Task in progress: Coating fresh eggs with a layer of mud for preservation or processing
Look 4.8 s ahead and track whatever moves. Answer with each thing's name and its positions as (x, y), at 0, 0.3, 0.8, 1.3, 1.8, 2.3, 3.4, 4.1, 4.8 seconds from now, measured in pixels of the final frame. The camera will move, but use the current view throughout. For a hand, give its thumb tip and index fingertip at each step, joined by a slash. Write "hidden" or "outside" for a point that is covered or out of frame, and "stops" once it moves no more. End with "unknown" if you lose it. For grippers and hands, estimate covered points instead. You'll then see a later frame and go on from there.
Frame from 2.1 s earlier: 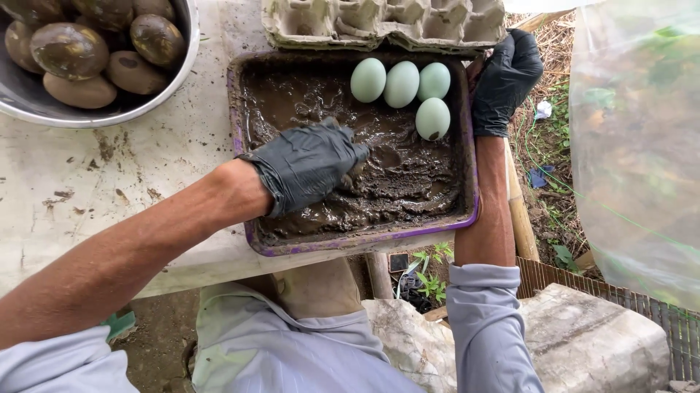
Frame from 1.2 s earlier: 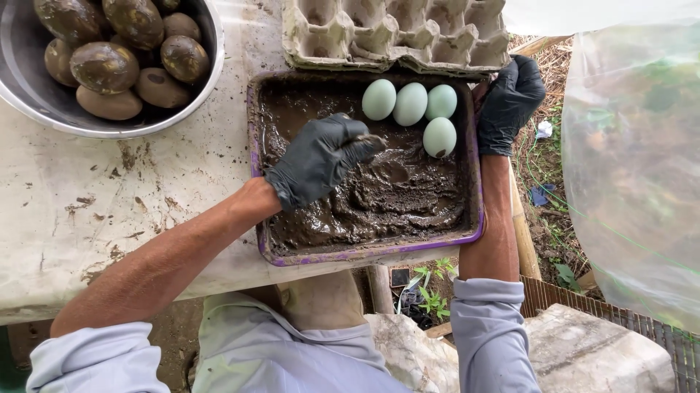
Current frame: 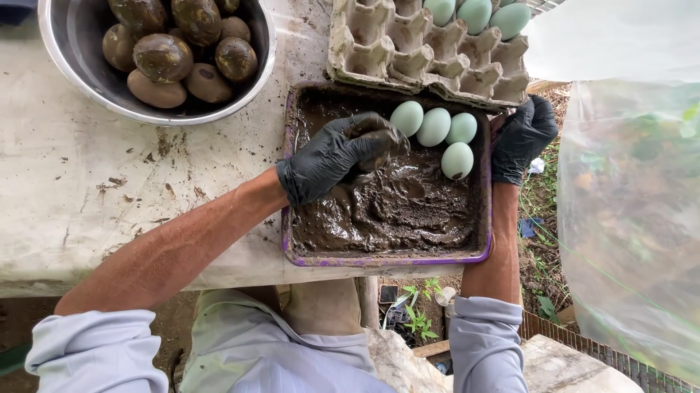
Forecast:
mud-coated duck egg: (371, 150) (374, 143) (359, 150) (360, 152) (364, 151) (378, 148) (359, 145) (352, 121) (353, 130)
left hand: (393, 149)/(399, 131) (400, 172)/(394, 121) (385, 130)/(386, 126) (384, 134)/(381, 129) (380, 123)/(389, 136) (398, 180)/(398, 154) (379, 118)/(385, 134) (387, 139)/(372, 105) (378, 138)/(376, 119)

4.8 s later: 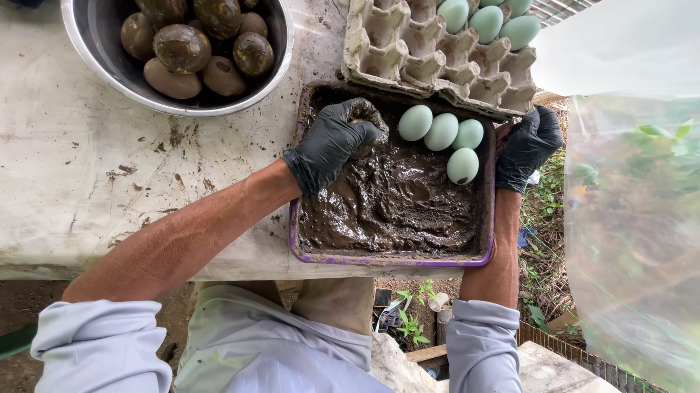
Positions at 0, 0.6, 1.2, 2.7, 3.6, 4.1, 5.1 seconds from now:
mud-coated duck egg: (362, 131) (375, 121) (378, 130) (375, 126) (382, 133) (383, 141) (387, 133)
left hand: (386, 139)/(385, 121) (400, 136)/(393, 124) (403, 145)/(387, 129) (387, 124)/(389, 113) (410, 149)/(398, 134) (398, 137)/(411, 126) (395, 129)/(401, 120)

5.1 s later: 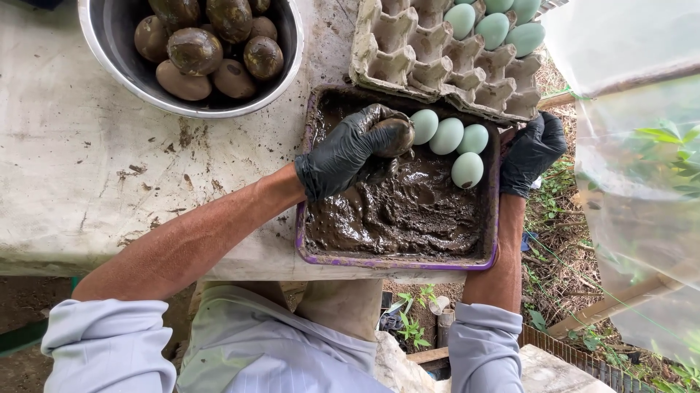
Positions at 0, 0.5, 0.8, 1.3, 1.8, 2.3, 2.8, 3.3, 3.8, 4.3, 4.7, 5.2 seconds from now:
mud-coated duck egg: (393, 136) (393, 132) (378, 124) (272, 40) (251, 76) (247, 78) stops
duck egg: (467, 170) (467, 170) (467, 170) (467, 170) (467, 170) (467, 170) (467, 187) (466, 204) (439, 204) (408, 204) (408, 201) (384, 159)
left hand: (402, 133)/(407, 123) (408, 129)/(402, 119) (390, 104)/(395, 107) (301, 74)/(281, 28) (271, 85)/(254, 68) (355, 124)/(365, 103) (467, 164)/(485, 156) (465, 206)/(461, 212) (418, 210)/(417, 228) (378, 197)/(410, 205) (400, 209)/(420, 201) (386, 168)/(387, 151)

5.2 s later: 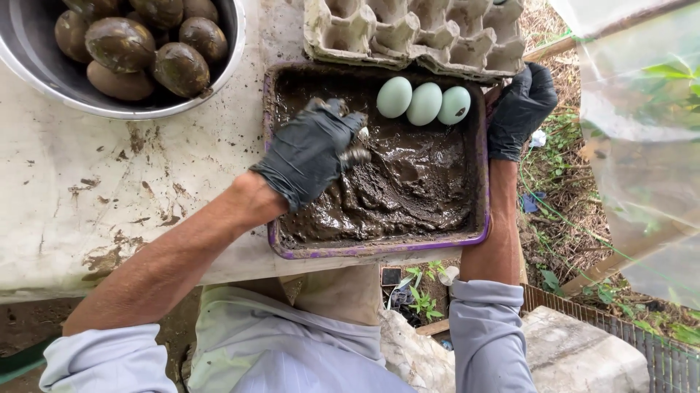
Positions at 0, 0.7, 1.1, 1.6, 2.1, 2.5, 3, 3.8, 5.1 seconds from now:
duck egg: (355, 139) (344, 143) (351, 122) (358, 132) (351, 153) (362, 127) (350, 116) (344, 175) (352, 131)
left hand: (359, 148)/(358, 130) (365, 166)/(366, 110) (380, 136)/(368, 123) (374, 132)/(374, 112) (383, 138)/(378, 109) (383, 149)/(373, 105) (355, 115)/(361, 119) (341, 183)/(339, 176) (368, 161)/(368, 124)
right hand: (527, 69)/(512, 71) (524, 69)/(518, 67) (524, 68)/(519, 67) (525, 67)/(521, 65) (526, 68)/(519, 67) (526, 67)/(522, 65) (525, 65)/(521, 64) (528, 66)/(527, 65) (526, 69)/(521, 68)

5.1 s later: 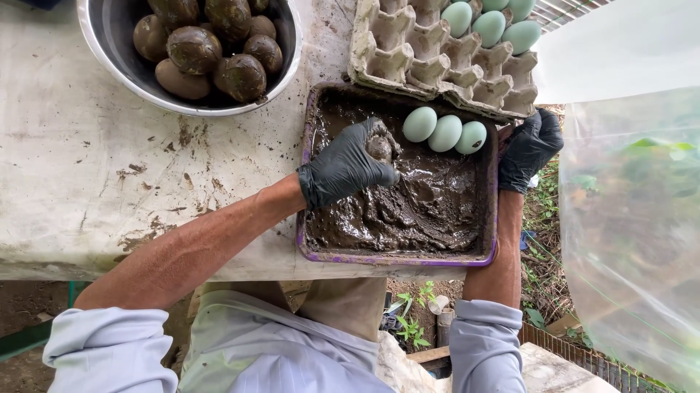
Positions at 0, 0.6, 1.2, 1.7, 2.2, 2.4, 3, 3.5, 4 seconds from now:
duck egg: (378, 150) (382, 150) (385, 159) (382, 150) (382, 139) (377, 147) (378, 141) (375, 142) (379, 131)
left hand: (395, 178)/(396, 145) (407, 180)/(402, 131) (399, 144)/(405, 135) (405, 172)/(408, 151) (407, 153)/(404, 112) (399, 141)/(400, 121) (396, 144)/(400, 112) (379, 114)/(391, 118) (397, 155)/(399, 108)

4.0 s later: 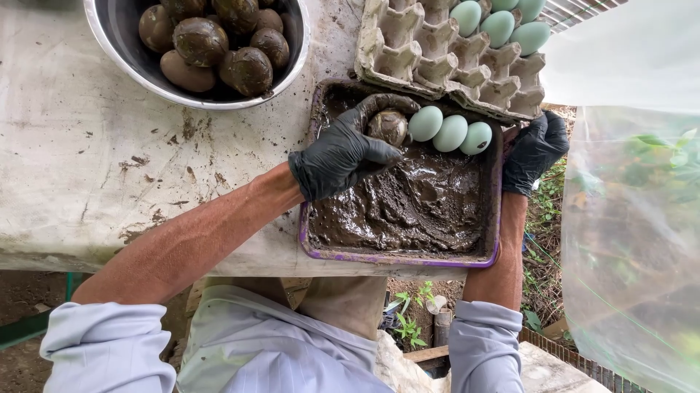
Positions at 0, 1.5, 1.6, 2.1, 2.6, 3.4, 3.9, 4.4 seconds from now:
duck egg: (387, 129) (386, 137) (390, 132) (402, 150) (396, 123) (415, 153) (389, 145) (384, 145)
left hand: (405, 154)/(407, 106) (395, 113)/(396, 129) (397, 117)/(406, 124) (416, 172)/(414, 108) (409, 159)/(402, 113) (411, 187)/(429, 122) (410, 174)/(411, 143) (386, 110)/(396, 119)
right hand: (537, 109)/(543, 110) (541, 113)/(539, 112) (541, 112)/(539, 112) (540, 109)/(542, 110) (540, 112)/(538, 112) (545, 114)/(534, 114) (543, 113)/(528, 119) (543, 114)/(535, 113)

